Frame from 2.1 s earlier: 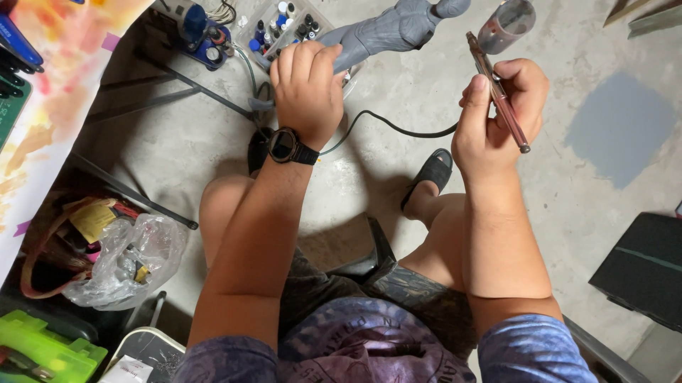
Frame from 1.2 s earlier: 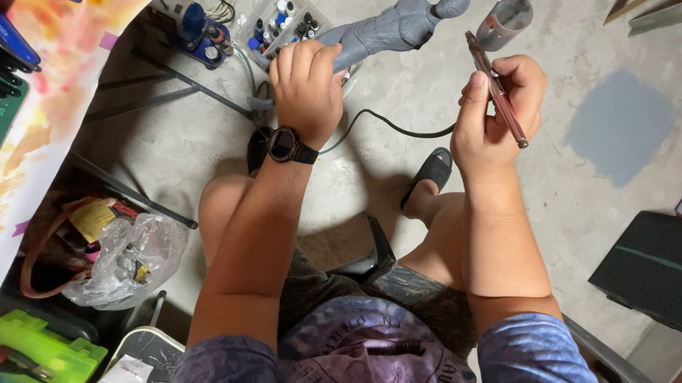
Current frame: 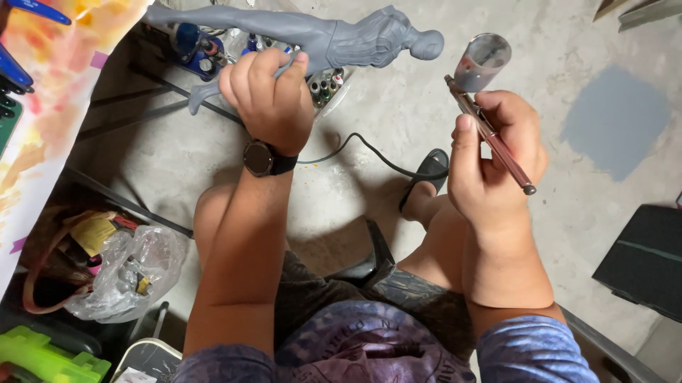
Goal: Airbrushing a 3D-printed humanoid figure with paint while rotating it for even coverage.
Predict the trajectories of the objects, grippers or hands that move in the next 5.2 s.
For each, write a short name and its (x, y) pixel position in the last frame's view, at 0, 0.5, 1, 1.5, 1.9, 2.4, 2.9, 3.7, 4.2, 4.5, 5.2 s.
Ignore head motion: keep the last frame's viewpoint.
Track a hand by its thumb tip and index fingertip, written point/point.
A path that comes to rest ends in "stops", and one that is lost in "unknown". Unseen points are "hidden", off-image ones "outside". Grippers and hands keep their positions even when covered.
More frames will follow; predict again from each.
grey 3D-printed humanoid figure: (320, 40) (314, 43) (315, 41) (315, 41) (315, 41) (315, 41) (314, 41) (317, 33) (336, 53) (335, 55) (350, 67)
red-handled airbrush with paint cup: (480, 119) (475, 119) (473, 118) (476, 115) (471, 115) (474, 112) (471, 111) (499, 75) (497, 72) (490, 71) (471, 78)
left hand: (286, 57)/(301, 60) (284, 54)/(295, 63) (286, 53)/(295, 63) (284, 53)/(296, 64) (286, 53)/(296, 63) (286, 53)/(296, 63) (287, 52)/(295, 64) (303, 73)/(299, 46) (321, 85)/(313, 53) (322, 87)/(312, 54) (334, 96)/(327, 65)
right hand: (469, 118)/(483, 103) (466, 117)/(480, 109) (463, 116)/(479, 108) (467, 113)/(484, 104) (462, 113)/(478, 105) (465, 109)/(482, 100) (463, 109)/(478, 101) (493, 79)/(510, 62) (487, 69)/(503, 53) (481, 69)/(498, 52) (462, 75)/(474, 59)

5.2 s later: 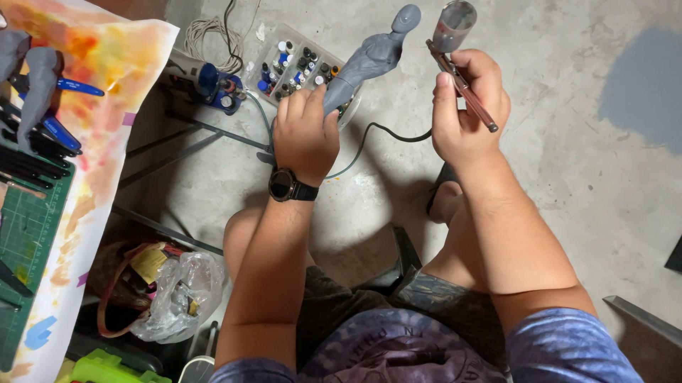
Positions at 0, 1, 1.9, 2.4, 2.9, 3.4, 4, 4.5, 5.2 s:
grey 3D-printed humanoid figure: (345, 85) (347, 87) (348, 86) (340, 84) (338, 83) (309, 66) (288, 73) stops
red-handled airbrush with paint cup: (457, 78) (455, 79) (454, 79) (481, 66) (481, 64) (470, 88) (452, 123) (450, 122) (456, 119)
left hand: (334, 114)/(324, 87) (338, 116)/(325, 88) (339, 116)/(326, 88) (331, 114)/(319, 87) (330, 115)/(318, 88) (298, 85)/(300, 87) (260, 88)/(279, 90) (257, 107)/(277, 90) (259, 108)/(279, 90)
right hand: (447, 76)/(457, 60) (444, 77)/(456, 69) (445, 76)/(456, 68) (472, 64)/(488, 44) (472, 64)/(486, 45) (458, 85)/(467, 68) (444, 117)/(449, 104) (438, 121)/(452, 114) (444, 116)/(457, 110)

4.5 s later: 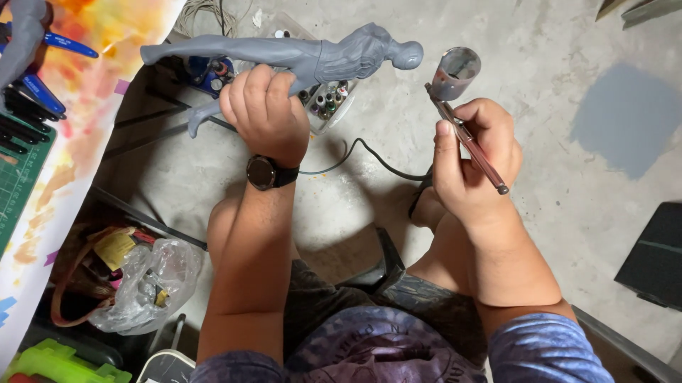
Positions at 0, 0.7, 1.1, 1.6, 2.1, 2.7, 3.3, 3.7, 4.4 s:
grey 3D-printed humanoid figure: (304, 60) (305, 59) (305, 59) (303, 57) (301, 44) (316, 46) (315, 46) (309, 45) (308, 44)
red-handled airbrush with paint cup: (458, 126) (464, 123) (462, 123) (465, 122) (489, 73) (483, 73) stops
left hand: (263, 91)/(287, 76) (265, 92)/(288, 76) (265, 89)/(287, 75) (262, 89)/(287, 73) (289, 75)/(282, 60) (304, 80)/(291, 59) (304, 80)/(290, 59) (301, 75)/(291, 64) (290, 70)/(291, 65)
right hand: (448, 123)/(462, 118) (453, 119)/(467, 114) (452, 118)/(467, 113) (452, 117)/(468, 111) (483, 72)/(495, 55) (477, 71)/(489, 55) stops

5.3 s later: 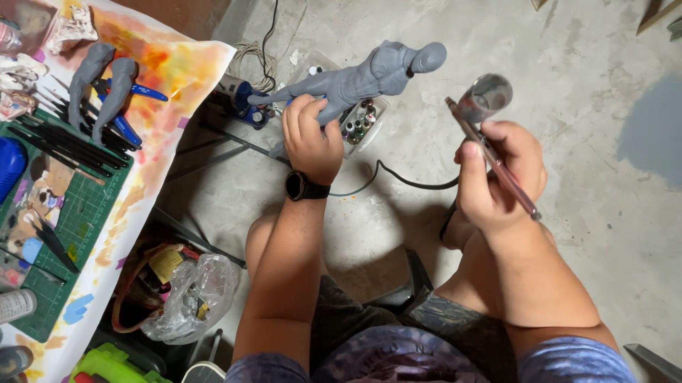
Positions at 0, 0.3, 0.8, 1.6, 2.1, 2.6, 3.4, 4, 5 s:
grey 3D-printed humanoid figure: (341, 87) (347, 89) (339, 80) (315, 73) (305, 82) (313, 87) (307, 111) (346, 123) (355, 114)
red-handled airbrush with paint cup: (484, 144) (490, 158) (493, 142) (449, 111) (424, 108) (417, 114) (399, 124) (408, 132) (442, 104)
left hand: (318, 106)/(325, 102) (321, 108)/(327, 104) (332, 109)/(319, 93) (324, 106)/(317, 85) (324, 110)/(318, 97) (337, 116)/(327, 105) (349, 121)/(339, 95) (378, 134)/(372, 119) (378, 145)/(378, 120)
right hand: (474, 142)/(489, 128) (476, 156)/(495, 143) (484, 142)/(501, 127) (435, 112)/(428, 106) (396, 128)/(408, 102) (392, 124)/(400, 114) (381, 136)/(380, 134) (377, 145)/(385, 129) (418, 111)/(421, 110)

